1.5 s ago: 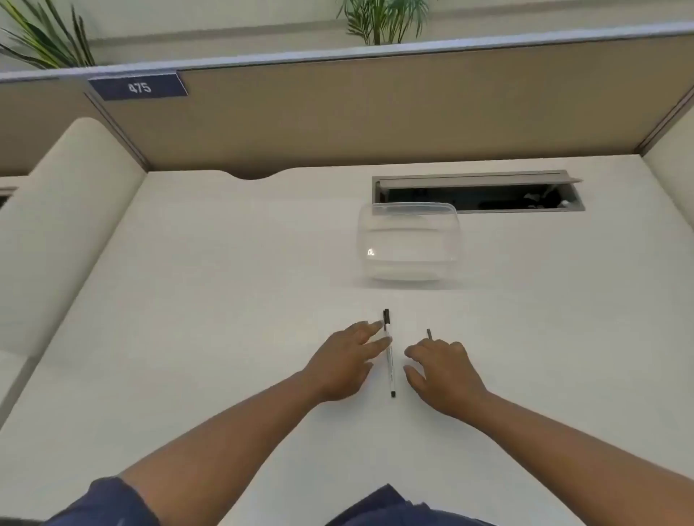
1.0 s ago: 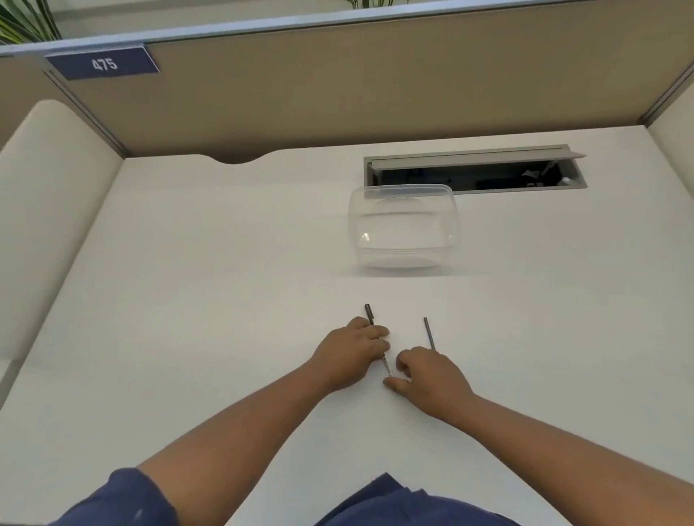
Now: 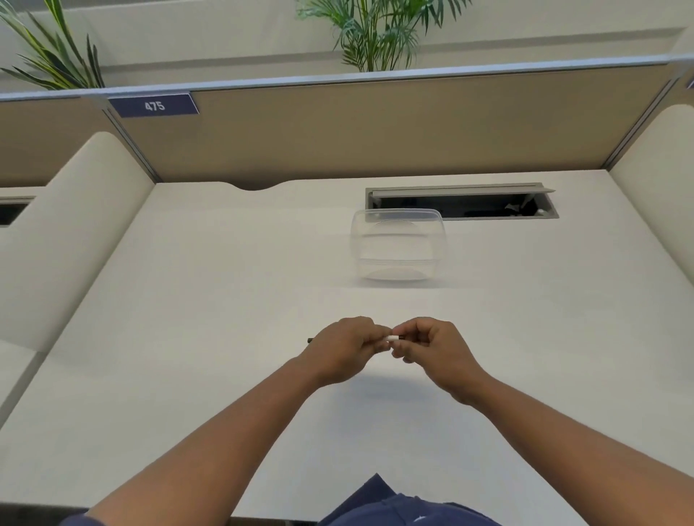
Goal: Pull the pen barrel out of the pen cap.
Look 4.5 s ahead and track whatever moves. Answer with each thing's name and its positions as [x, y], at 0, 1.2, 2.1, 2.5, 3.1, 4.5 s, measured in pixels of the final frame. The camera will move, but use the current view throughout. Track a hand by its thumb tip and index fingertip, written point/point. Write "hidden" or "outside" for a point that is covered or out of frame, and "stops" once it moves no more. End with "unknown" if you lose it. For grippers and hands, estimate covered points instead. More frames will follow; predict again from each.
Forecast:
white pen barrel with black end: [356, 339] [357, 362] [373, 360] [367, 354] [359, 353] [372, 355]
left hand: [388, 340]/[391, 347] [398, 356]/[383, 373] [405, 354]/[396, 381] [400, 346]/[394, 369] [402, 344]/[388, 364] [406, 348]/[400, 373]
right hand: [397, 345]/[395, 339] [418, 359]/[417, 376] [419, 354]/[421, 366] [414, 349]/[412, 362] [419, 344]/[418, 358] [419, 347]/[415, 357]

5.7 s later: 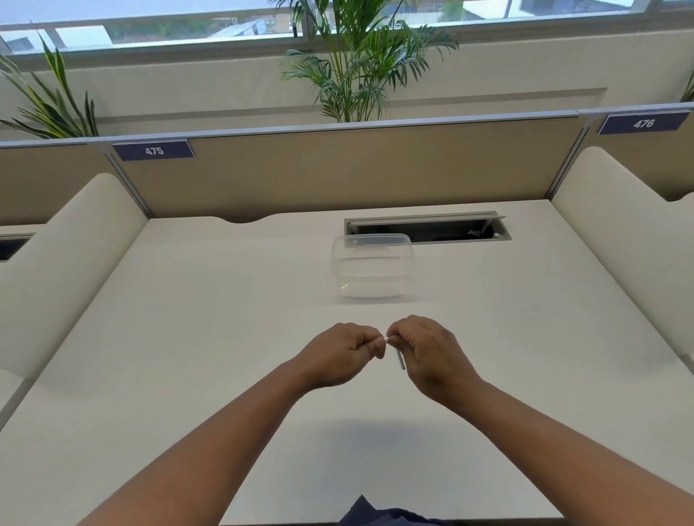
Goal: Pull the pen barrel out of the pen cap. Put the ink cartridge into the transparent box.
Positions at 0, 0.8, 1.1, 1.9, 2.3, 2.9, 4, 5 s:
white pen barrel with black end: [354, 346] [346, 347] [354, 346] [352, 345] [347, 340] [351, 331] [344, 329] [358, 339]
short black pen cap: hidden hidden hidden hidden hidden hidden [392, 333] [422, 341]
left hand: [382, 337]/[379, 359] [385, 339]/[382, 355] [385, 342]/[384, 363] [383, 343]/[385, 362] [386, 336]/[379, 351] [380, 327]/[376, 346] [379, 331]/[378, 338] [361, 351]/[380, 355]
right hand: [395, 336]/[395, 345] [394, 333]/[395, 357] [391, 343]/[389, 358] [391, 345]/[387, 350] [395, 331]/[400, 348] [388, 332]/[384, 339] [399, 330]/[398, 338] [427, 350]/[432, 356]

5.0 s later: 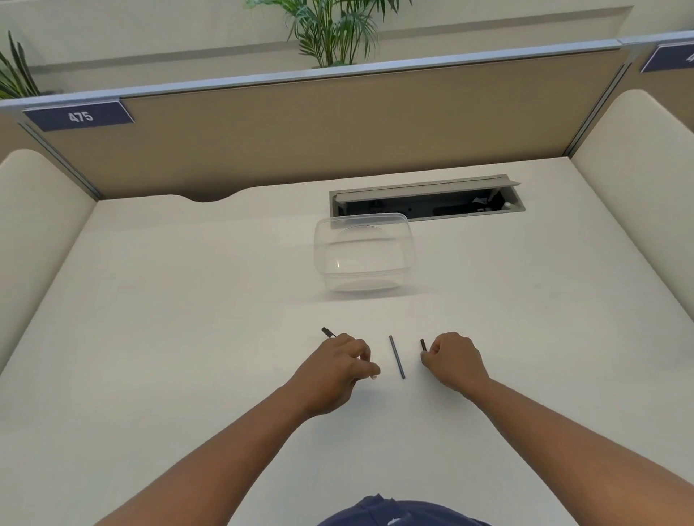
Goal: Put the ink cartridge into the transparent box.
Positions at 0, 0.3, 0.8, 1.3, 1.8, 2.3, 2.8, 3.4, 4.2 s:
white pen barrel with black end: [349, 354] [349, 354] [352, 353] [373, 341] [390, 331] [383, 327] [383, 343] [385, 336] [377, 331]
left hand: [353, 368]/[376, 372] [355, 368]/[376, 371] [357, 365]/[378, 367] [365, 359]/[388, 356] [361, 356]/[364, 351] [360, 367]/[354, 341] [345, 358]/[334, 325] [335, 385]/[336, 324] [375, 356]/[379, 351]
right hand: [430, 357]/[436, 365] [427, 356]/[434, 366] [429, 354]/[435, 362] [377, 342]/[373, 355] [386, 328]/[393, 330] [380, 333]/[379, 328] [382, 346]/[382, 347] [387, 341]/[387, 347] [372, 336]/[379, 341]

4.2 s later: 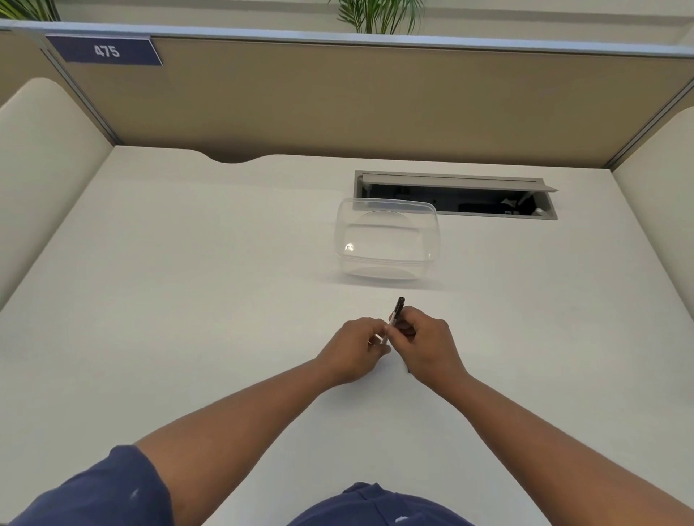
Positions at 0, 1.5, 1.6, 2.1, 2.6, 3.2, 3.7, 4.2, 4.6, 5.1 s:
white pen barrel with black end: [393, 322] [356, 319] [352, 323] [340, 337] [338, 332] [336, 329] [337, 322] stops
dark ink cartridge: hidden hidden hidden [394, 355] [400, 349] [405, 272] [383, 239] [377, 250] [377, 253] [383, 255]
left hand: [386, 347]/[391, 343] [367, 347]/[369, 331] [358, 347]/[374, 330] [336, 346]/[367, 341] [342, 340]/[368, 334] [328, 337]/[363, 320] [328, 329]/[359, 314] [333, 330]/[363, 317] stops
right hand: [388, 327]/[394, 333] [389, 347]/[390, 353] [389, 348]/[390, 357] [407, 362]/[397, 364] [411, 352]/[403, 359] [419, 274]/[405, 275] [398, 238]/[385, 241] [393, 250]/[381, 254] [391, 252]/[380, 255] [394, 239]/[388, 237]

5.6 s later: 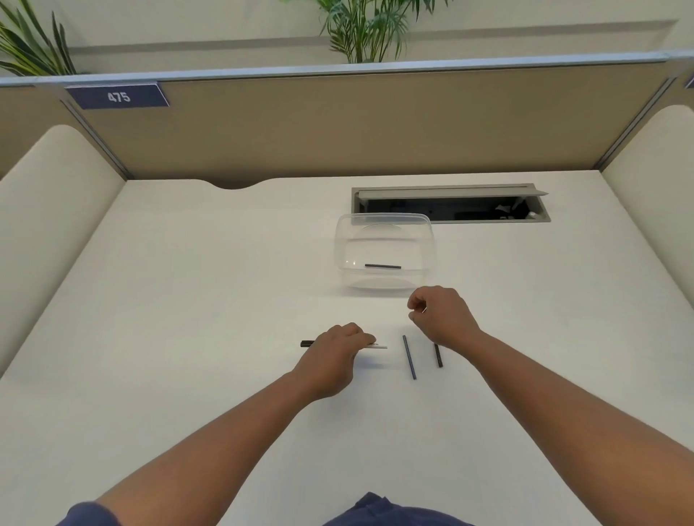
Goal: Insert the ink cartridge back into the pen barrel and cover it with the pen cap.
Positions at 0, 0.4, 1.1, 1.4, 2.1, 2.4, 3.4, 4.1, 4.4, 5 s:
white pen barrel with black end: [344, 345] [342, 357] [352, 359] [355, 363] [350, 371] [350, 377] [362, 384] [363, 385] [364, 382] [362, 378]
blue ink cartridge: [409, 357] [409, 359] [403, 364] [405, 356] [404, 371] [409, 377] [417, 368] [418, 369] [412, 364] hidden
left hand: [347, 349]/[373, 340] [347, 356]/[367, 348] [350, 361]/[365, 350] [355, 366]/[368, 356] [348, 375]/[364, 365] [346, 381]/[364, 372] [358, 389]/[376, 378] [362, 387]/[379, 377] [362, 385]/[378, 375] [362, 381]/[375, 371]
right hand: [418, 313]/[411, 311] [409, 360]/[417, 359] [414, 376]/[407, 371] [417, 369]/[411, 365] [418, 376]/[406, 372] [420, 377]/[407, 374] [400, 372]/[411, 365] [399, 377]/[405, 366] [409, 367]/[411, 346] [419, 361]/[416, 350]

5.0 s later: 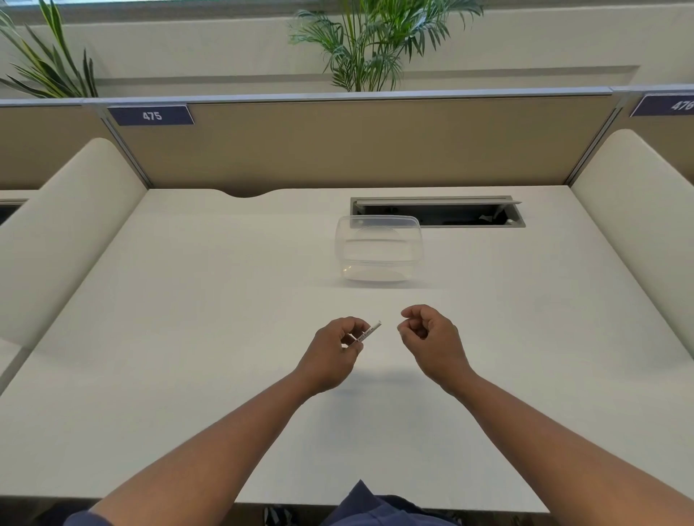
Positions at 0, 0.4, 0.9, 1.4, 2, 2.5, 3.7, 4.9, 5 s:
white pen barrel with black end: [358, 341] [355, 332] [347, 331] [348, 333] [354, 332] [353, 334] [344, 339] [352, 351] [354, 352]
short black pen cap: hidden [426, 336] [426, 334] [413, 331] [385, 317] [387, 322] [392, 333] [394, 342] [394, 344]
left hand: [358, 344]/[369, 335] [355, 336]/[360, 330] [348, 337]/[352, 330] [349, 337]/[353, 331] [352, 338]/[361, 325] [349, 336]/[367, 325] [368, 337]/[378, 329] [379, 342]/[380, 360] [380, 341]/[380, 363]
right hand: [407, 327]/[404, 318] [440, 350]/[434, 345] [422, 345]/[434, 354] [421, 343]/[423, 346] [397, 324]/[394, 321] [399, 330]/[396, 329] [394, 338]/[390, 334] [398, 347]/[390, 340] [398, 346]/[394, 342]

